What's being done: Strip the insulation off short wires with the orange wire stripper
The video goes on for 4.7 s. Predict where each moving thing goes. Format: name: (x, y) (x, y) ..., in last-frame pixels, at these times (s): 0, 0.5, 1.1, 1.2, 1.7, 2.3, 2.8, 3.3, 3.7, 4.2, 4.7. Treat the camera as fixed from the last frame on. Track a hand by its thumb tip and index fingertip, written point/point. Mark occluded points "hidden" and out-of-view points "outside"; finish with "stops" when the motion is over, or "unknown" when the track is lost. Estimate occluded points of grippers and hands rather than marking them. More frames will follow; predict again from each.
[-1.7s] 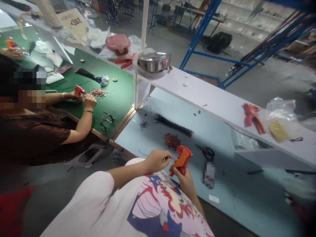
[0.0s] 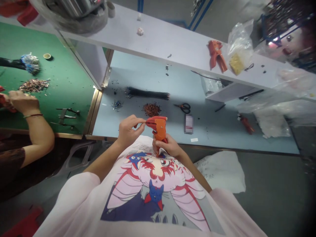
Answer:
orange wire stripper: (160, 129) (162, 128) (172, 117) (171, 117) (164, 109) (161, 121) (158, 123) (161, 126) (161, 128) stops
thin black wire: (137, 124) (136, 125) (140, 136) (140, 136) (132, 122) (137, 122) (134, 120) (137, 122) (135, 122) stops
left hand: (144, 123)/(146, 123) (142, 123)/(144, 123) (147, 132)/(150, 131) (147, 132)/(149, 132) (136, 120)/(138, 120) (143, 121)/(142, 120) (141, 119)/(140, 120) (143, 121)/(141, 122) (141, 122)/(142, 121) stops
right hand: (155, 143)/(156, 145) (162, 142)/(155, 136) (154, 130)/(156, 128) (154, 129)/(156, 127) (160, 118)/(163, 115) (158, 133)/(153, 128) (157, 137)/(151, 132) (161, 143)/(152, 137) (161, 147)/(152, 140) (160, 148)/(151, 141) (156, 145)/(152, 143)

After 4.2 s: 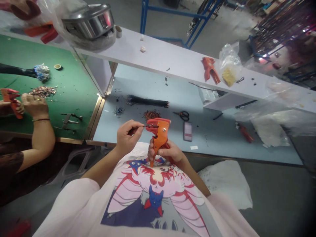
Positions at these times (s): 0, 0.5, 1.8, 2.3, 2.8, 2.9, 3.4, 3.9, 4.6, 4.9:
orange wire stripper: (160, 134) (160, 134) (170, 119) (166, 117) (169, 116) (169, 117) (164, 127) (163, 132) (166, 129) (167, 129)
thin black wire: (137, 128) (135, 128) (141, 136) (130, 123) (143, 128) (145, 129) (142, 124) (147, 132) (150, 130) (151, 130)
left hand: (142, 128)/(144, 127) (142, 128)/(143, 128) (145, 133)/(147, 134) (135, 122)/(135, 122) (150, 129)/(150, 130) (151, 130)/(150, 131) (146, 125)/(146, 125) (153, 133)/(155, 133) (155, 131)/(157, 133) (155, 130)/(157, 132)
right hand: (159, 152)/(151, 146) (156, 149)/(152, 148) (156, 128)/(158, 126) (162, 124)/(165, 122) (153, 128)/(154, 126) (154, 127)/(155, 126) (164, 139)/(156, 135) (167, 145)/(158, 144) (166, 140)/(162, 143) (167, 137)/(162, 142)

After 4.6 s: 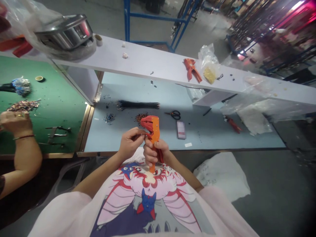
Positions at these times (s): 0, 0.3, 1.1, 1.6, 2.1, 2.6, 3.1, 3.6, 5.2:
orange wire stripper: (154, 132) (155, 132) (155, 135) (156, 132) (156, 135) (163, 134) (123, 141) hidden (142, 132)
thin black wire: (139, 135) (140, 135) (128, 129) (132, 131) (132, 141) (134, 143) hidden hidden hidden
left hand: (144, 135)/(147, 137) (145, 135)/(147, 136) (131, 129)/(133, 129) (134, 132)/(135, 132) (136, 141)/(138, 139) (136, 144)/(138, 143) unknown
right hand: (155, 143)/(152, 147) (156, 140)/(153, 146) (154, 132)/(155, 134) (150, 136)/(152, 135) (157, 142)/(158, 139) (161, 140)/(161, 137) (132, 145)/(130, 140) (140, 137)/(140, 137) (141, 143)/(140, 135)

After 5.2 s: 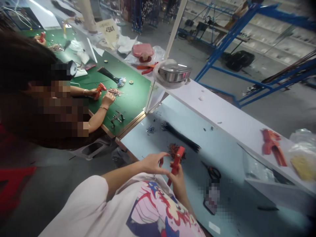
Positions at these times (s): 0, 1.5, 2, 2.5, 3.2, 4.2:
orange wire stripper: (176, 163) hidden (189, 168) (183, 167) (190, 170) (183, 169)
thin black wire: hidden (165, 163) (162, 161) (149, 153) (168, 164) (167, 159)
left hand: (168, 174)/(169, 157) (171, 167)/(168, 168) (164, 163)/(164, 166) (166, 162)/(169, 165) (173, 169)/(168, 168) (171, 163)/(167, 164)

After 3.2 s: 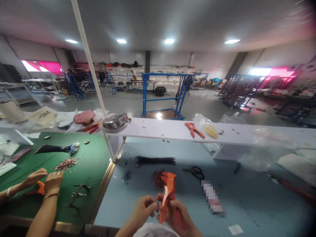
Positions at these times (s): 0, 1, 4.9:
orange wire stripper: (169, 190) (165, 195) (159, 195)
thin black wire: (153, 203) (150, 198) hidden
left hand: (158, 203)/(156, 208) (154, 199)/(152, 204) (145, 190)/(143, 188)
right hand: (171, 202)/(161, 197) (166, 216)/(157, 198) (159, 212)/(157, 202)

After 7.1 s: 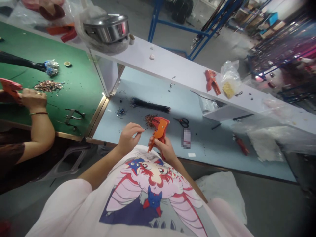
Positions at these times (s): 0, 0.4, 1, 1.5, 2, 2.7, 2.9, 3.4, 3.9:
orange wire stripper: (159, 131) (164, 126) (159, 127) (152, 136) (160, 137) (158, 138) (157, 137) (157, 135) (160, 133)
thin black wire: (137, 134) (140, 139) (141, 138) (143, 140) (134, 134) (139, 134) (138, 133) (139, 132) (137, 130)
left hand: (141, 132)/(144, 132) (147, 143)/(151, 143) (146, 141)/(151, 141) (150, 142)/(148, 143) (143, 132)/(144, 133) (143, 133)/(145, 133) (142, 132)/(143, 133) (142, 131)/(143, 132) (139, 130)/(141, 129)
right hand: (155, 139)/(154, 134) (154, 134)/(156, 131) (151, 135)/(153, 132) (152, 144)/(151, 137) (161, 150)/(155, 143) (156, 151)/(153, 147) (155, 149)/(152, 147) (152, 145)/(155, 149) (157, 141)/(156, 138)

